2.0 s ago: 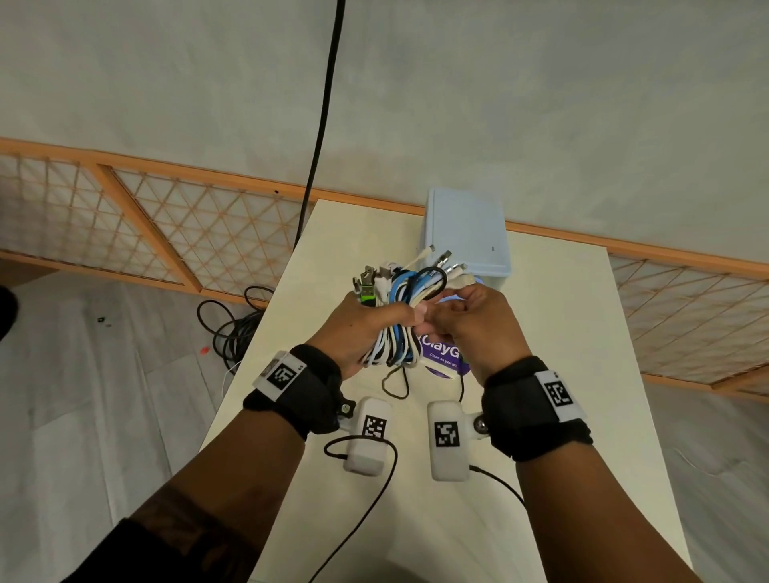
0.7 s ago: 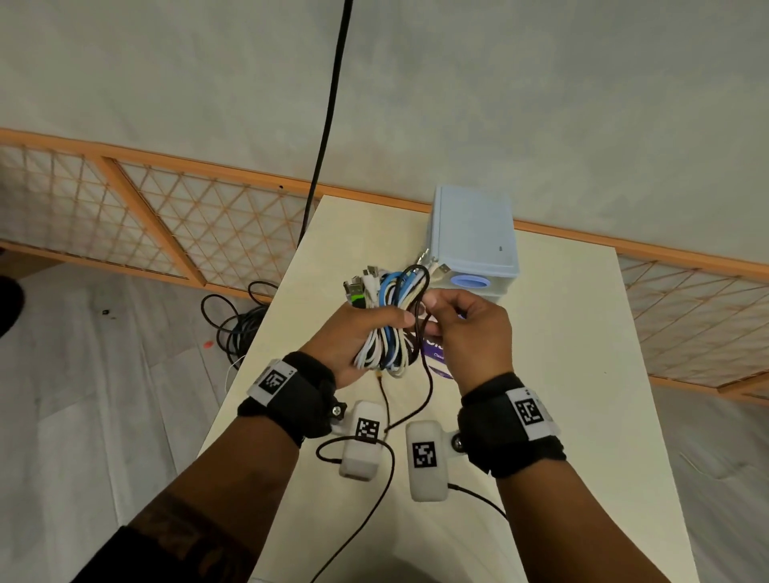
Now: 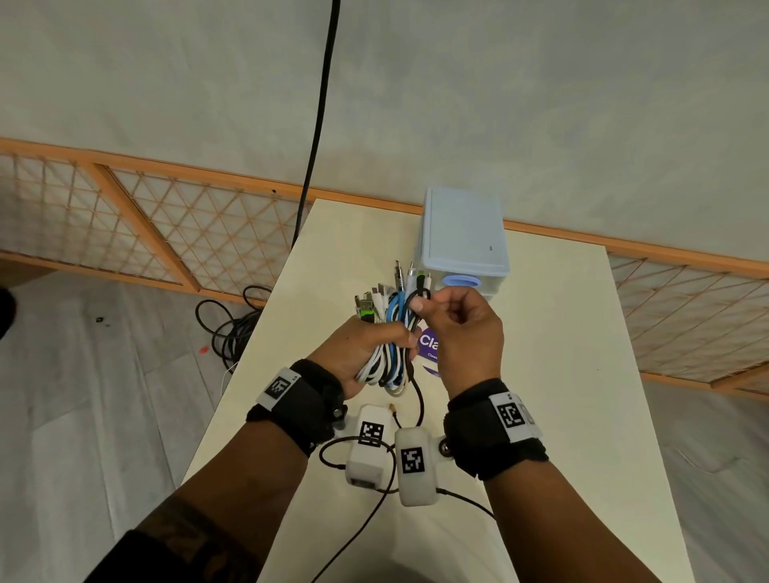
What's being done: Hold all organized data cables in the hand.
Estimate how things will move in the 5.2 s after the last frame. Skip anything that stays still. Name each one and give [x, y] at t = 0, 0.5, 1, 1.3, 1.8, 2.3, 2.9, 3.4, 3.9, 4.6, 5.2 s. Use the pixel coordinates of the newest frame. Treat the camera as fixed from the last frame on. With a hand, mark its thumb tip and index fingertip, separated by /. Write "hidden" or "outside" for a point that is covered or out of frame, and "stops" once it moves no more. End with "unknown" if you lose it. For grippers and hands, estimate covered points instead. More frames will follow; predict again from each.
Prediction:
bundle of data cables: [390, 333] [360, 287] [337, 279] [367, 307] [379, 326] [389, 329] [382, 305] [344, 291] [383, 325] [395, 322] [414, 347]
left hand: [417, 340]/[420, 331] [374, 290]/[378, 286] [355, 274]/[354, 279] [387, 308]/[380, 308] [398, 323]/[409, 319] [417, 337]/[428, 318] [407, 306]/[405, 306] [366, 289]/[363, 292] [414, 339]/[415, 320] [416, 335]/[423, 319] [430, 354]/[430, 353]
right hand: [414, 299]/[432, 301] [420, 330]/[403, 357] [423, 402]/[406, 392] [411, 337]/[416, 329] [405, 292]/[405, 299] [415, 300]/[427, 302] [410, 316]/[411, 317] [445, 339]/[436, 336] [425, 305]/[410, 306] [414, 306]/[422, 305] [463, 321]/[456, 321]

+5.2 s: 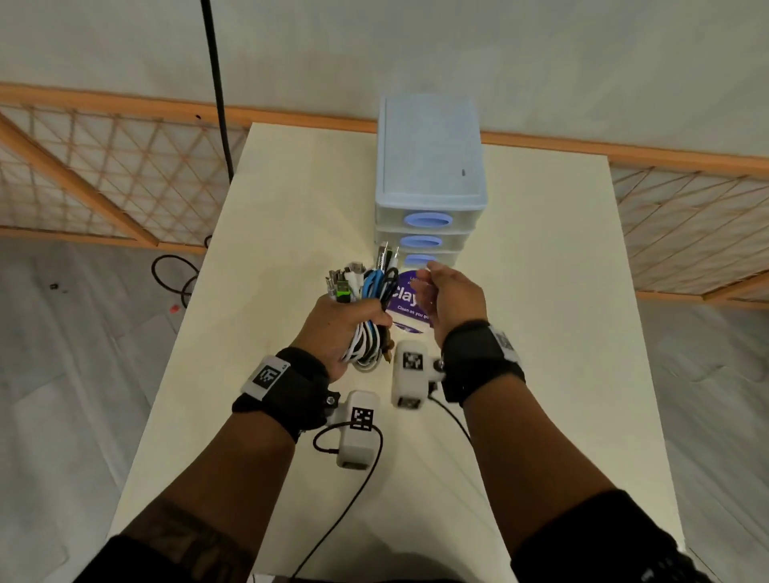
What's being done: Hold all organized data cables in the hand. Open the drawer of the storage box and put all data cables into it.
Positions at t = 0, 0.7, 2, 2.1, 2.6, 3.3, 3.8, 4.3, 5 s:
bundle of data cables: [368, 313] [361, 316] [425, 259] [435, 278] [432, 283] [419, 285] [419, 278] [417, 271] [415, 259]
clear plastic drawer with blue handle: [422, 242] [423, 260] [423, 290] stops
left hand: [387, 320]/[387, 318] [377, 324]/[382, 319] [449, 279]/[406, 259] [464, 274]/[418, 256] [412, 265]/[410, 279] [441, 242]/[403, 261] [420, 235]/[374, 238] [435, 243]/[383, 219] [416, 229]/[377, 209]
right hand: [432, 270]/[424, 270] [425, 267]/[418, 278] [422, 257]/[422, 280] [433, 256]/[430, 273] [414, 252]/[416, 268] [412, 269]/[425, 273] [420, 240]/[456, 234] [433, 229]/[443, 241] [430, 234]/[457, 220]

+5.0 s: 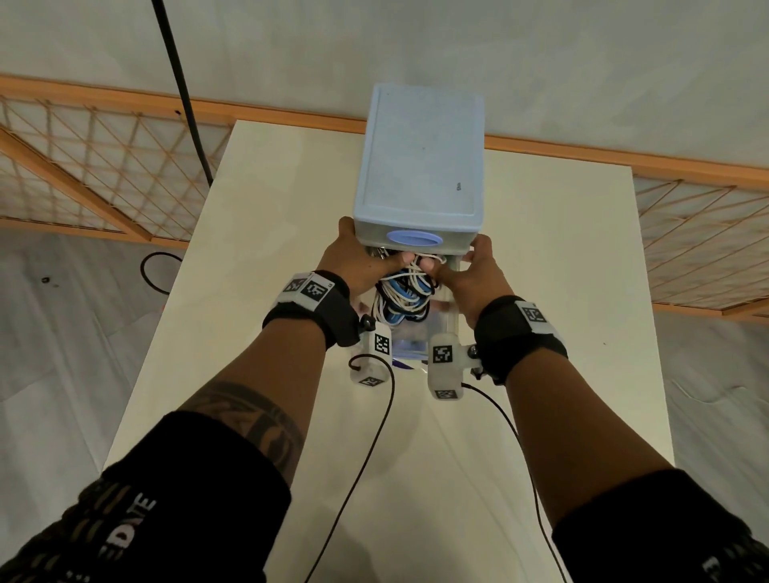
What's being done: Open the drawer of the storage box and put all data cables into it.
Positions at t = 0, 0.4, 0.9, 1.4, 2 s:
clear plastic drawer with blue handle: [411, 315] [411, 315] [413, 310] [408, 298] [412, 269]
left hand: [407, 255]/[365, 226] [411, 278]/[365, 234] [419, 276]/[374, 237] [407, 299]/[367, 227] [386, 264]/[365, 238]
right hand: [423, 261]/[455, 242] [415, 262]/[456, 251] [415, 328]/[450, 245] [424, 328]/[455, 247] [441, 265]/[466, 246]

